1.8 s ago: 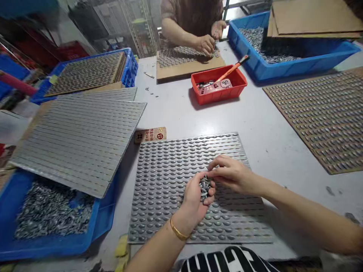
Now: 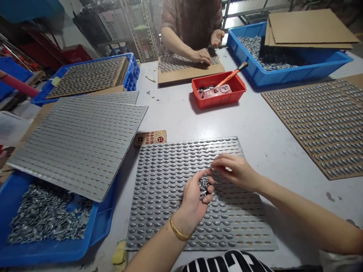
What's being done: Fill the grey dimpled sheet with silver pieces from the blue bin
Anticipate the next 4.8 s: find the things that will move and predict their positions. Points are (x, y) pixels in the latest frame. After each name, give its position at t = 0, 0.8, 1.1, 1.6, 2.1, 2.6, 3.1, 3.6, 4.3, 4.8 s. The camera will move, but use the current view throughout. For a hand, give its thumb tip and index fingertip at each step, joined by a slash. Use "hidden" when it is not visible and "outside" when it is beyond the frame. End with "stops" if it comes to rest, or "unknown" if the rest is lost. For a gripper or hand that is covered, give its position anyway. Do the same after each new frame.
left hand: (207, 173)/(210, 172) (210, 176)/(209, 174) (209, 175)/(209, 174) (207, 177)/(206, 173) (209, 175)/(209, 174) (202, 170)/(205, 168) (207, 171)/(209, 171) (206, 172)/(208, 169) (213, 168)/(212, 167) (209, 168)/(212, 167)
right hand: (218, 167)/(211, 168) (214, 146)/(210, 148) (216, 148)/(213, 150) (215, 150)/(210, 151) (212, 172)/(212, 176) (219, 165)/(211, 165) (213, 144)/(209, 145) (214, 144)/(211, 146) (218, 169)/(216, 170) (222, 146)/(216, 148)

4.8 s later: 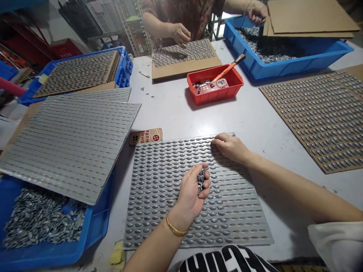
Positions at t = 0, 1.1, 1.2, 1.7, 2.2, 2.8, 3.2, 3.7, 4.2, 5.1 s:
handful of small silver pieces: (201, 179) (214, 179) (215, 179) (213, 182) stops
left hand: (205, 167)/(208, 166) (211, 158)/(218, 170) (213, 159)/(218, 171) (219, 171)/(220, 168) (218, 166)/(217, 167) (214, 163)/(217, 166) (213, 164)/(216, 167) (221, 174)/(217, 168) (217, 165)/(214, 170) (216, 169)/(214, 169)
right hand: (218, 144)/(212, 146) (219, 167)/(216, 168) (221, 168)/(219, 171) (222, 145)/(219, 145) (219, 145)/(215, 147) (218, 155)/(213, 150) (224, 163)/(217, 165) (220, 149)/(216, 151) (222, 162)/(216, 158) (221, 153)/(216, 155)

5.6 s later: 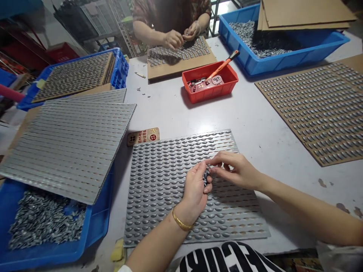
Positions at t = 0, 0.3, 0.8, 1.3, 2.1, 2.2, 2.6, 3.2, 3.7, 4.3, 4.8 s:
handful of small silver pieces: (206, 175) (207, 175) (210, 178) (207, 178) (206, 186) (205, 186) (208, 181) (198, 183) (207, 190) (196, 179) (201, 187)
left hand: (208, 161)/(211, 161) (207, 161)/(208, 166) (214, 164)/(212, 168) (209, 164)/(211, 166) (212, 175)/(215, 168) (210, 175)/(213, 168) (211, 172)/(212, 166) (195, 167)/(200, 171) (207, 175)/(211, 180) (194, 164)/(197, 167) (195, 173)/(198, 173)
right hand: (215, 168)/(209, 165) (212, 169)/(209, 172) (221, 164)/(214, 165) (222, 159)/(218, 159) (217, 153)/(216, 156) (216, 154)/(214, 156) (215, 172)/(208, 170) (221, 157)/(218, 156) (215, 156)/(212, 158) (221, 185)/(218, 183) (217, 201)/(214, 202)

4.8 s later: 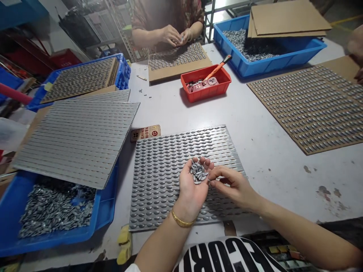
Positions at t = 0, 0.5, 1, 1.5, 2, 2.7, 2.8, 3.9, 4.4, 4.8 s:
handful of small silver pieces: (199, 172) (200, 182) (207, 183) (204, 179) (205, 180) (206, 183) (205, 182) (209, 180) (212, 188) (211, 187)
left hand: (193, 161)/(196, 161) (202, 168)/(206, 165) (211, 171)/(211, 170) (209, 169)/(208, 168) (210, 169)/(210, 164) (210, 173)/(210, 166) (211, 172)/(210, 167) (218, 170)/(214, 176) (210, 172)/(216, 171) (212, 168)/(216, 174)
right hand: (213, 181)/(210, 182) (220, 155)/(219, 155) (213, 151)/(212, 153) (214, 162)/(210, 160) (218, 161)/(214, 163) (216, 157)/(212, 156) (217, 164)/(212, 163) (220, 175)/(217, 176) (222, 161)/(216, 162) (220, 163)/(214, 163)

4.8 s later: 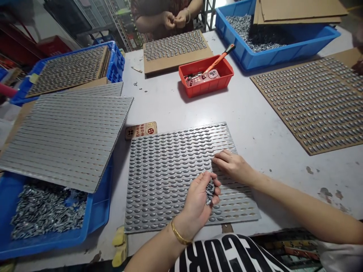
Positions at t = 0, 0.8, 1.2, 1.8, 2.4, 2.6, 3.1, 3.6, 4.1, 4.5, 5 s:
handful of small silver pieces: (210, 190) (210, 189) (203, 184) (207, 192) (210, 191) (212, 195) (210, 196) (209, 196) (203, 194) (206, 198) (208, 201)
left hand: (210, 171)/(215, 177) (216, 173)/(217, 176) (206, 170)/(210, 169) (213, 176)/(212, 176) (219, 177)/(219, 180) (215, 177)/(221, 179) (213, 183)/(213, 181) (215, 181)/(213, 182) (205, 179)/(208, 177) (210, 186)/(209, 182) (216, 186)/(212, 186)
right hand: (219, 164)/(212, 164) (221, 173)/(216, 174) (226, 167)/(220, 167) (221, 167)/(214, 167) (224, 181)/(219, 178) (226, 181)/(218, 179) (220, 172)/(214, 171) (220, 184)/(216, 182) (227, 175)/(221, 175) (221, 172)/(216, 175) (221, 181)/(215, 178)

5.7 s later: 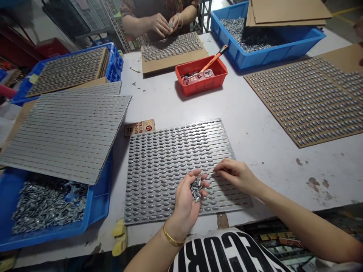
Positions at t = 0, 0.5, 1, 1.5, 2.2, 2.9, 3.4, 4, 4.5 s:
handful of small silver pieces: (196, 187) (201, 192) (207, 194) (199, 196) (202, 199) (203, 201) (203, 199) (201, 197) (203, 200)
left hand: (198, 177)/(200, 172) (204, 178)/(204, 176) (212, 180)/(213, 176) (198, 178)/(202, 181) (203, 181)/(207, 184) (208, 185)/(209, 186) (210, 186)/(209, 188) (202, 184)/(202, 181) (208, 187)/(209, 184)
right hand: (220, 170)/(216, 172) (217, 171)/(212, 172) (214, 181)/(207, 180) (225, 175)/(223, 173) (224, 176)/(221, 174) (221, 173)/(215, 176) (219, 188)/(211, 186) (222, 180)/(215, 180) (219, 180)/(214, 180)

